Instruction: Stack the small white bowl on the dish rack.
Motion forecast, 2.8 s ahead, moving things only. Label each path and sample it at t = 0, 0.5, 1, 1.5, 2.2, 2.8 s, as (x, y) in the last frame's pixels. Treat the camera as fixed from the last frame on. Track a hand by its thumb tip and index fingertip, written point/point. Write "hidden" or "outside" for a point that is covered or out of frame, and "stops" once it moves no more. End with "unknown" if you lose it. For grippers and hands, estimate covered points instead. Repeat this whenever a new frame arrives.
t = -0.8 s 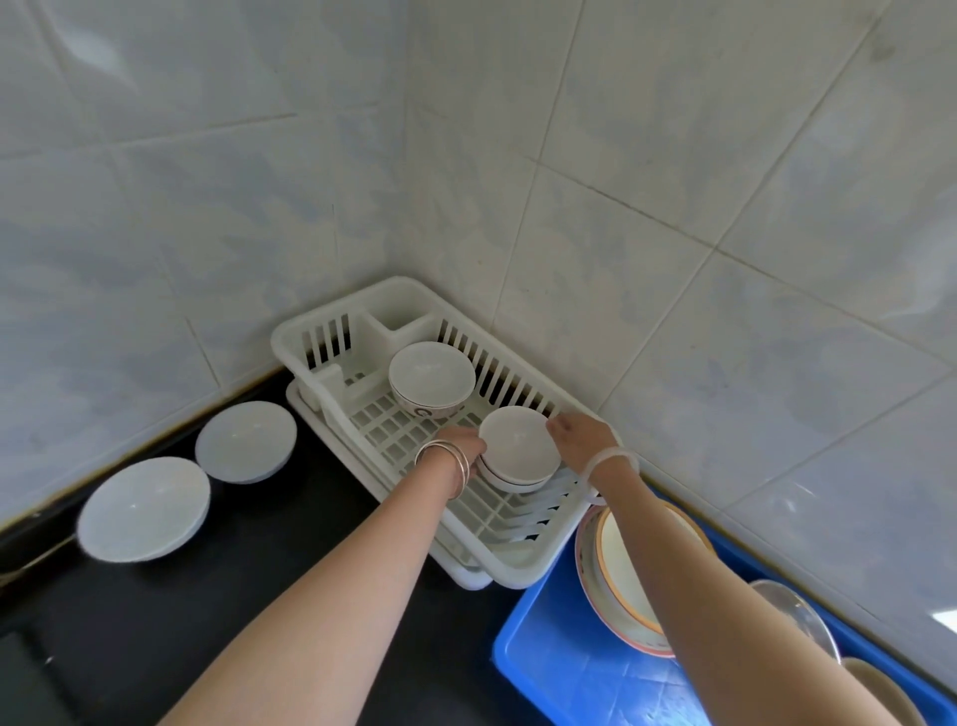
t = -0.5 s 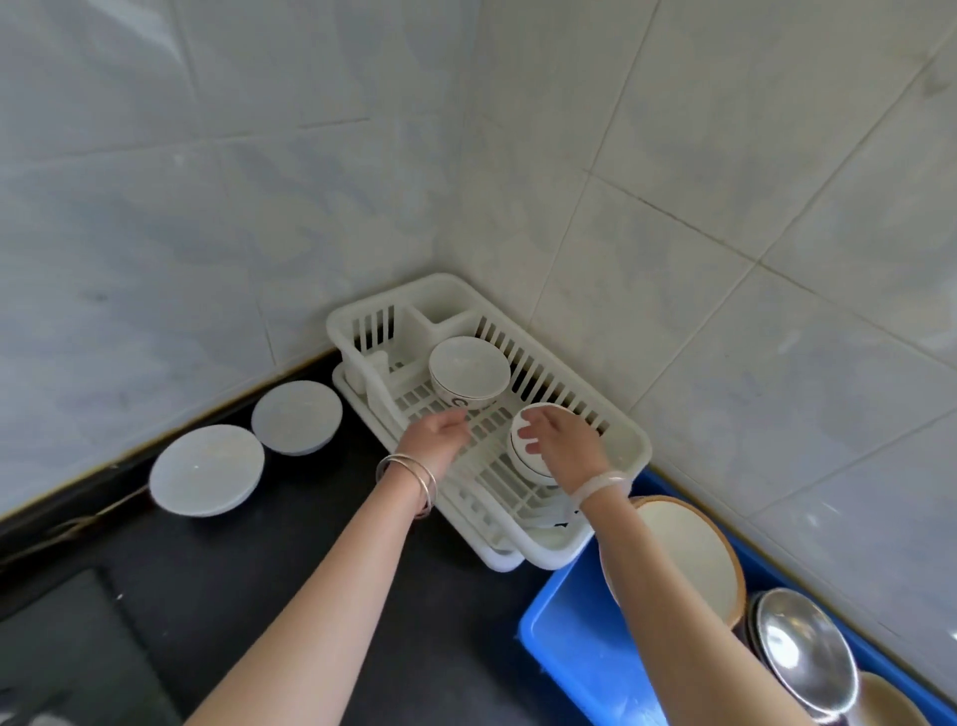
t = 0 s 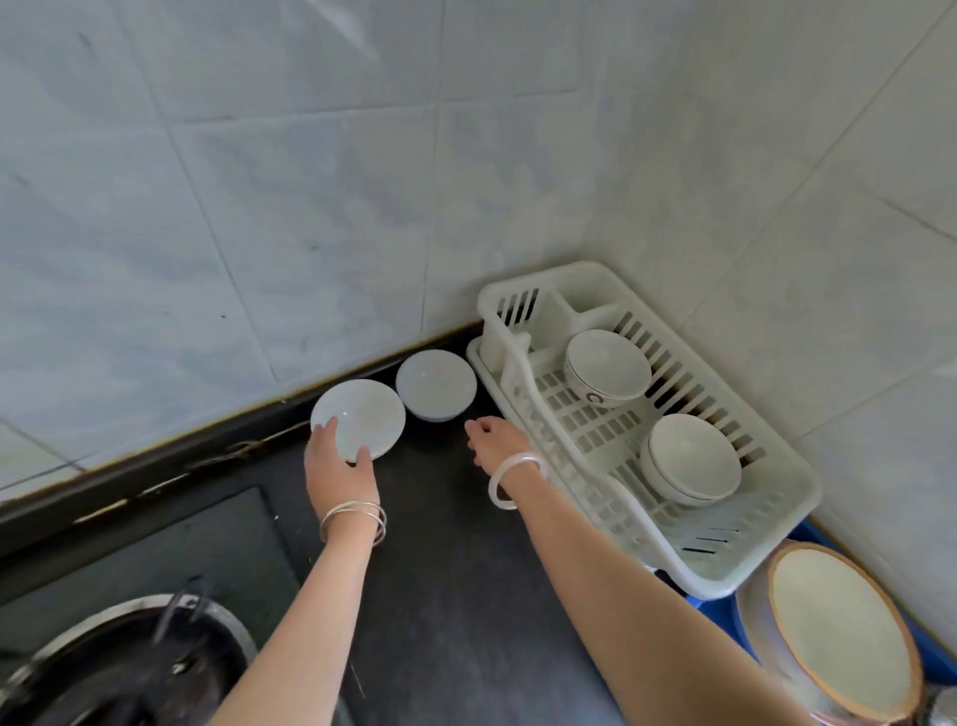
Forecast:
wide white bowl: (357, 419) (359, 420) (354, 433) (362, 423) (497, 367) (614, 419)
small white bowl: (435, 385) (436, 384) (370, 397) (359, 410) (498, 357) (624, 411)
left hand: (360, 448)/(330, 419) (334, 451)/(316, 426) (331, 443)/(321, 425) (320, 427)/(319, 422) (443, 344)/(450, 340) (578, 386)/(591, 391)
right hand: (468, 420)/(473, 422) (460, 407)/(462, 396) (419, 400)/(413, 405) (403, 412)/(403, 408) (534, 381)/(531, 364) (637, 445)/(636, 442)

